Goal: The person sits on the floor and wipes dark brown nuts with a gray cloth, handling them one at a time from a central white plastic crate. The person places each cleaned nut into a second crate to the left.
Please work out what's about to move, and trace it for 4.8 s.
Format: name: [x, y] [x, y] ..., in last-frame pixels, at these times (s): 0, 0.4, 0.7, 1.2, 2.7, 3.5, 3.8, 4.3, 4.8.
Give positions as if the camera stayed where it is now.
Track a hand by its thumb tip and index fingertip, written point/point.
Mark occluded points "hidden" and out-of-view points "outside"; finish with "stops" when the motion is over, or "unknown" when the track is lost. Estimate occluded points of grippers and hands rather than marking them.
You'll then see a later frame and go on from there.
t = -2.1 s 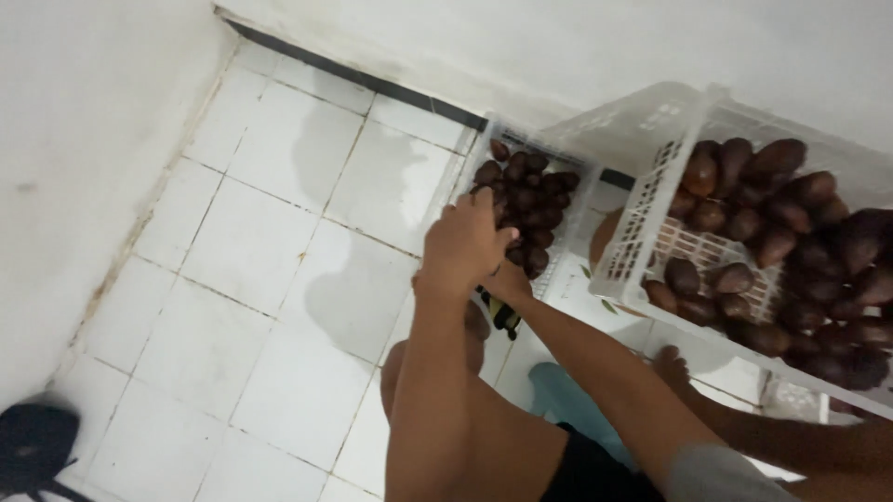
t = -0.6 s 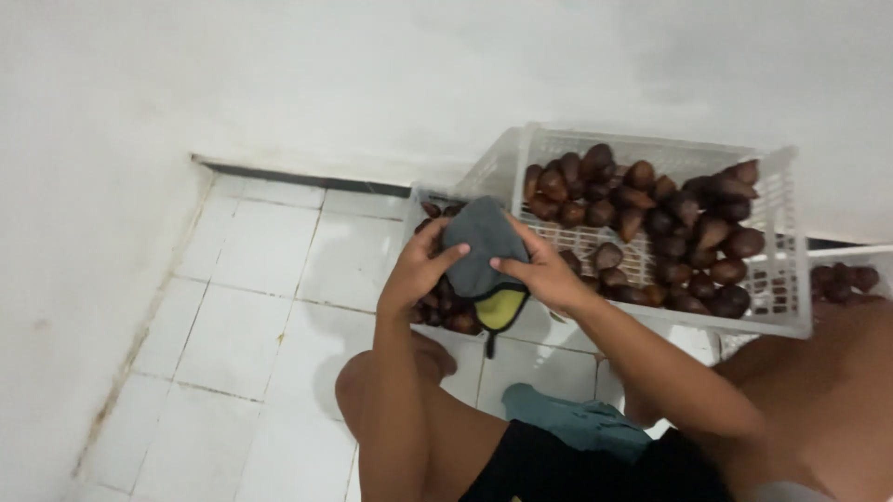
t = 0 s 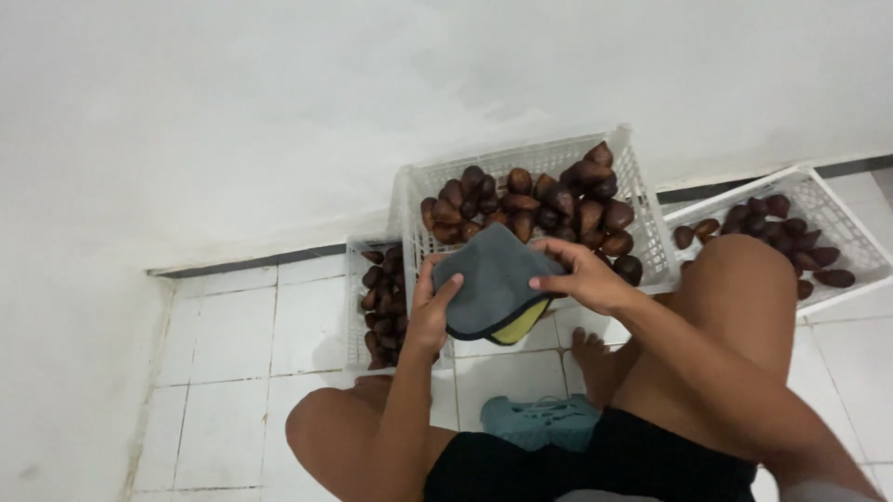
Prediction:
gray and yellow cloth: [495, 283] [525, 268] [528, 257] [516, 259] [476, 261] [478, 249] [479, 250] [493, 264] [492, 264]
left hand: [458, 270]/[456, 263] [471, 258]/[491, 238] [474, 283]/[483, 250] [493, 271]/[477, 251] [453, 258]/[467, 251] [440, 258]/[454, 237] [466, 258]/[470, 247] [471, 265]/[482, 256] [466, 261]/[482, 253]
right hand: [526, 288]/[521, 257] [562, 247]/[568, 229] [574, 228]/[576, 220] [566, 230]/[557, 230] [507, 278]/[492, 263] [481, 301]/[475, 285] [493, 299]/[487, 277] [510, 269]/[516, 224] [507, 270]/[500, 256]

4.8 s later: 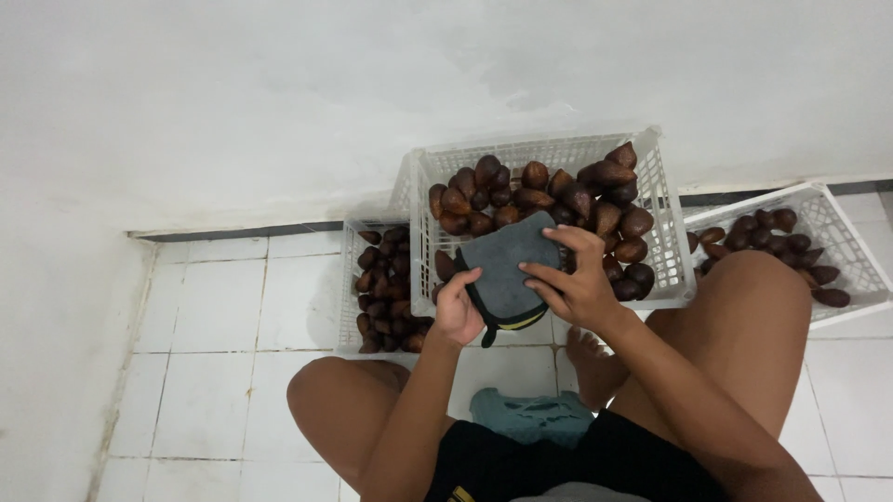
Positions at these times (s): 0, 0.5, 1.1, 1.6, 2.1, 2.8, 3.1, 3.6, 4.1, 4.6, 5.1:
gray and yellow cloth: [509, 271] [514, 275] [504, 263] [522, 280] [580, 261] [639, 229] [673, 206] [677, 194] [695, 186] [674, 192] [548, 270]
dark brown oval nut: hidden hidden hidden [534, 221] [534, 221] [534, 221] [534, 221] [534, 221] [533, 223] [533, 245] [519, 264]
left hand: [481, 263]/[496, 255] [494, 270]/[506, 264] [473, 259]/[488, 253] [499, 261]/[466, 236] [555, 280]/[549, 248] [523, 249]/[524, 226] [524, 254]/[523, 243] [538, 243]/[531, 253] [527, 240]/[526, 250] [516, 240]/[514, 243] [503, 267]/[503, 266]
right hand: [527, 279]/[522, 265] [525, 280]/[528, 279] [561, 240]/[570, 214] [545, 260]/[526, 265] [594, 245]/[577, 238] [644, 211]/[646, 213] [676, 201]/[684, 207] [684, 194]/[691, 196] [699, 186]/[708, 187] [673, 192]/[679, 187] [544, 257]/[538, 249]

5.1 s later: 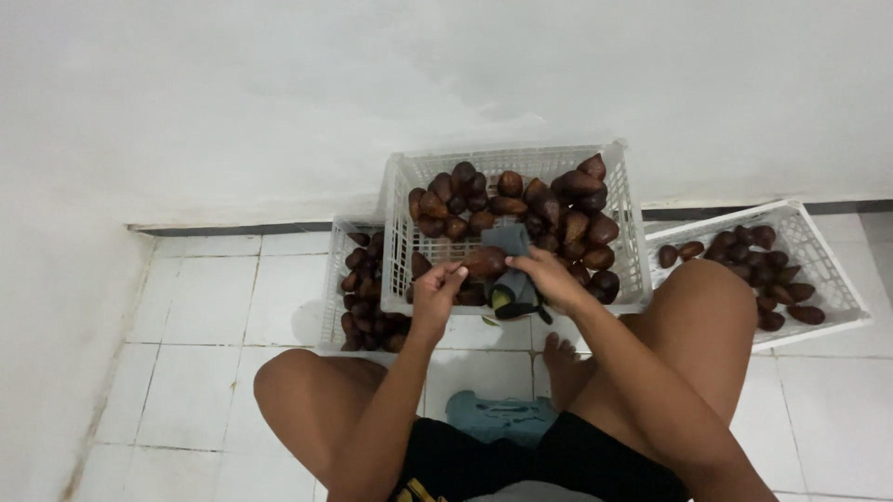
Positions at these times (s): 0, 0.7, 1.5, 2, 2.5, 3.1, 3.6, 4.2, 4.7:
gray and yellow cloth: [512, 269] [502, 266] [500, 269] [507, 260] [503, 265] [504, 263] [484, 269] [482, 266] [496, 272]
dark brown oval nut: [483, 262] [475, 269] [472, 274] [477, 277] [475, 280] [481, 281] [459, 280] [466, 289] [470, 273]
left hand: [466, 264]/[468, 263] [466, 272]/[467, 256] [473, 282]/[468, 261] [479, 286]/[466, 271] [483, 290]/[467, 271] [484, 295]/[468, 280] [475, 284]/[465, 271] [485, 298]/[471, 288] [470, 288]/[455, 272]
right hand: [507, 257]/[504, 249] [496, 264]/[494, 251] [493, 270]/[495, 258] [505, 263]/[508, 255] [496, 268]/[500, 258] [506, 272]/[503, 262] [486, 294]/[480, 264] [481, 283]/[472, 264] [503, 246]/[489, 252]

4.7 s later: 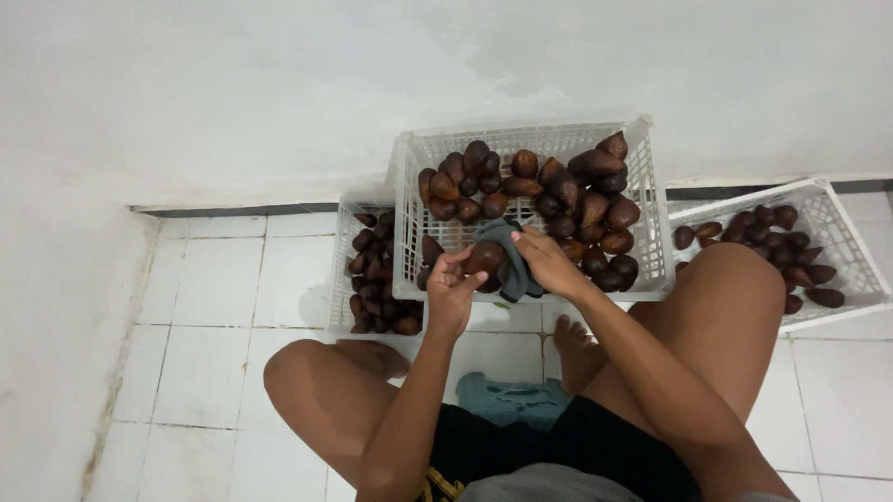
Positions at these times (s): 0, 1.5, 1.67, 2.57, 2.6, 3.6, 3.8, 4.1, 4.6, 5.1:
gray and yellow cloth: [512, 257] [513, 255] [511, 255] [502, 255] [503, 256] [498, 262] [502, 256] [501, 255] [525, 235] [502, 256]
left hand: [486, 273]/[470, 257] [492, 267]/[481, 244] [491, 265]/[479, 243] [482, 262]/[488, 260] [482, 263]/[489, 262] [499, 266]/[488, 245] [498, 276]/[486, 258] [503, 279]/[488, 271] [489, 272]/[471, 252] [486, 265]/[477, 260]
right hand: [520, 230]/[505, 236] [513, 228]/[510, 221] [515, 229]/[511, 221] [503, 272]/[488, 245] [502, 273]/[489, 247] [495, 289]/[485, 249] [500, 280]/[492, 242] [495, 261]/[497, 247] [522, 234]/[529, 242] [498, 283]/[494, 245]

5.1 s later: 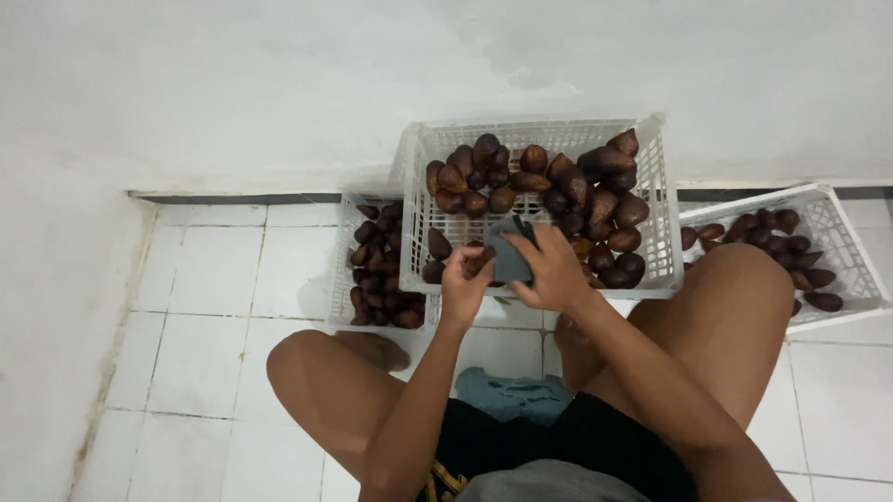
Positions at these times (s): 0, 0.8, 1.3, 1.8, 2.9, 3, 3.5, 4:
gray and yellow cloth: [511, 250] [542, 244] [533, 253] [564, 222] [530, 233] [533, 228] [511, 247] [522, 241]
dark brown oval nut: [483, 259] [505, 255] [509, 253] [497, 240] [525, 269] [524, 268] [501, 271] [514, 272]
left hand: [493, 259]/[483, 254] [503, 270]/[480, 255] [509, 265]/[489, 253] [487, 246]/[474, 248] [532, 280]/[516, 262] [522, 274]/[514, 258] [517, 273]/[514, 272] [527, 279]/[524, 270]
right hand: [505, 277]/[503, 238] [535, 214]/[533, 224] [521, 216]/[509, 229] [587, 202]/[579, 202] [534, 220]/[531, 235] [541, 214]/[533, 225] [513, 261]/[514, 242] [525, 242]/[533, 246]

